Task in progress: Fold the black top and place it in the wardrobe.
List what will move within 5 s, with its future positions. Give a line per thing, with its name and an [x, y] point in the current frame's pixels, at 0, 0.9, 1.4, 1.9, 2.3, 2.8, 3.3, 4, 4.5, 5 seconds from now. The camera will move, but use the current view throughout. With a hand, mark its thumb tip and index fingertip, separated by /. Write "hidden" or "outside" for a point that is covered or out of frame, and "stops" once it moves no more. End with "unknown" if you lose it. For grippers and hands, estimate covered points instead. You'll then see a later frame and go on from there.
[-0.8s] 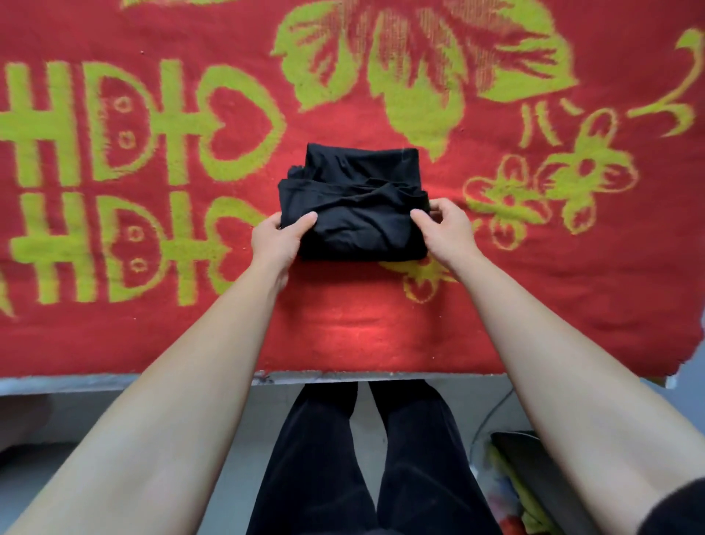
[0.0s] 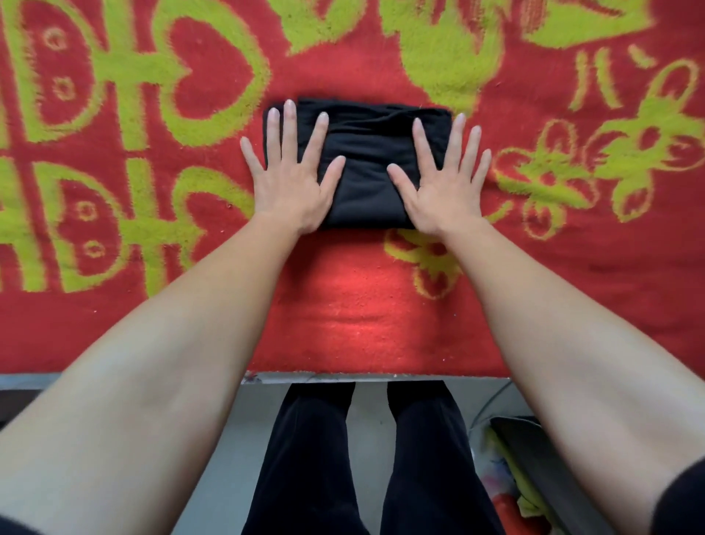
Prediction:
black top: [361, 165] [284, 320] hidden outside outside outside outside outside outside outside
left hand: [339, 162]/[321, 117] [185, 370]/[207, 330] unknown
right hand: [394, 170]/[421, 126] [378, 221]/[380, 239] unknown

